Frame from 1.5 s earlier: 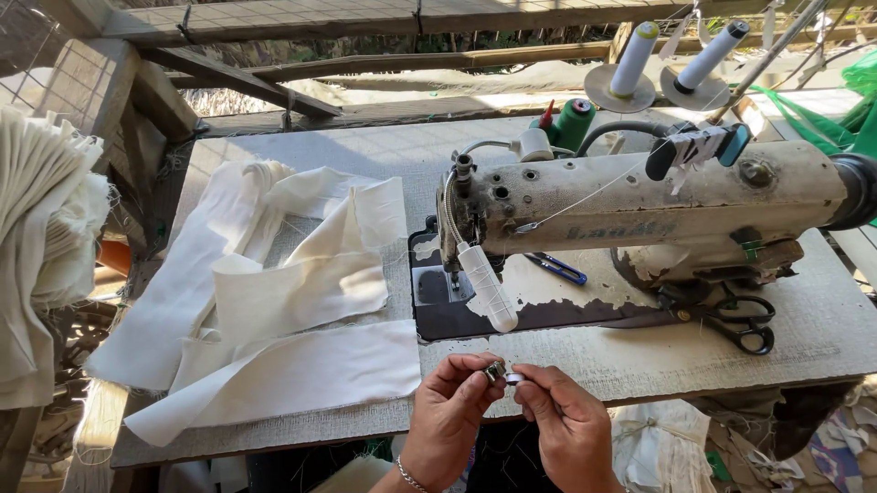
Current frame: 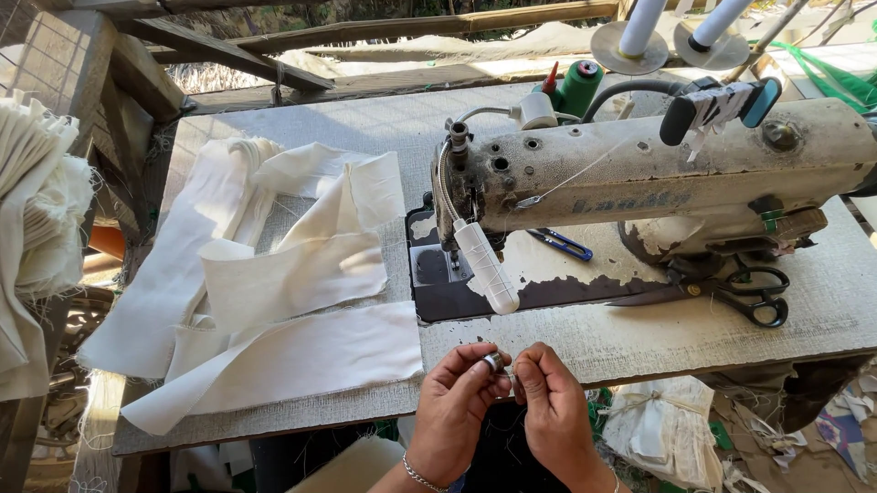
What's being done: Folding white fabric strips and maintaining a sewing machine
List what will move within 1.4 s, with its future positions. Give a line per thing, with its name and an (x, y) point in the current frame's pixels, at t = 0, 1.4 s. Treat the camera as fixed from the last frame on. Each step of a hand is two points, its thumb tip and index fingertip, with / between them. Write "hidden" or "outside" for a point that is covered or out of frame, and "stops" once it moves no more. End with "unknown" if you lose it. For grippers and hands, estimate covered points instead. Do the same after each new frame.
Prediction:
metal bobbin case: (493, 363) (521, 409)
left hand: (484, 364)/(493, 352) (513, 407)/(509, 402)
right hand: (521, 361)/(520, 383) (531, 386)/(524, 385)

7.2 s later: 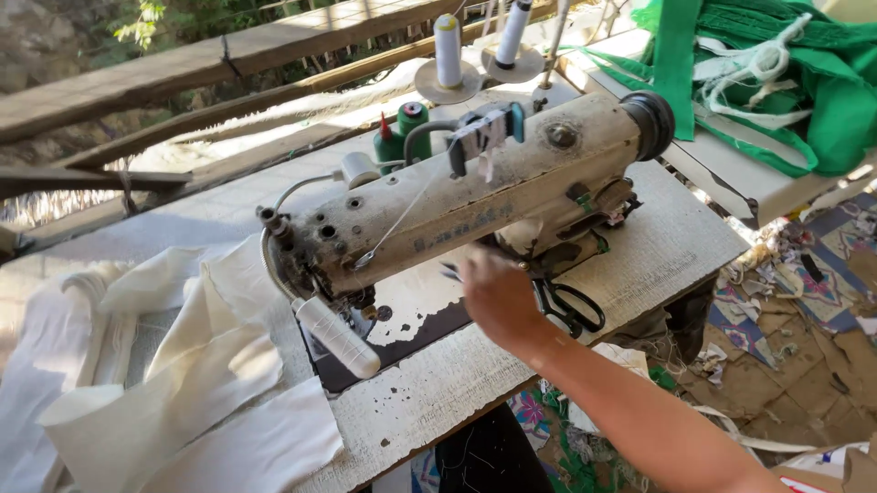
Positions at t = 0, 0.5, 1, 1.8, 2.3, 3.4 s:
blue thread snips: (455, 273) (550, 304) (526, 295) (527, 325) (595, 278) (547, 293)
large black scissors: (551, 296) (544, 283) (526, 283) (529, 304) (590, 265) (599, 246)
right hand: (462, 274)/(469, 275) (547, 315)/(558, 286) (539, 301)/(540, 279) (533, 342)/(549, 322) (612, 284)/(593, 251) (558, 297)/(542, 281)

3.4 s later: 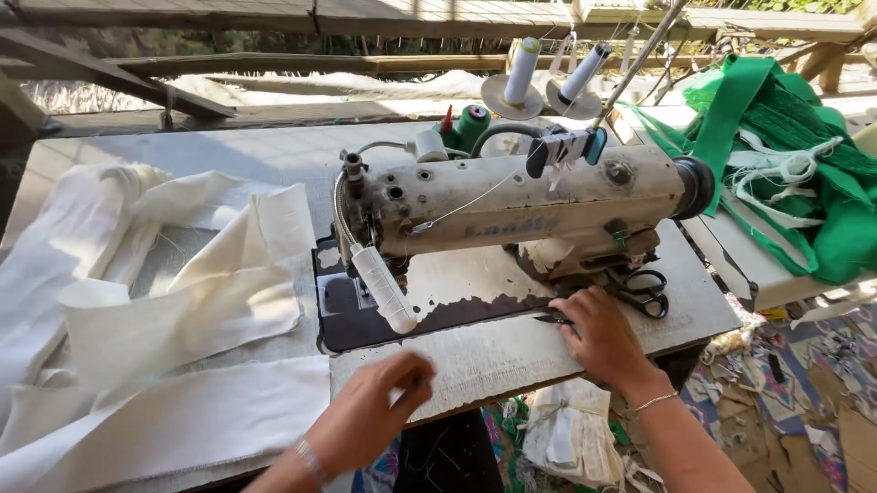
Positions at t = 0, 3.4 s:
right hand: (565, 323)/(555, 305) (447, 347)/(456, 343)

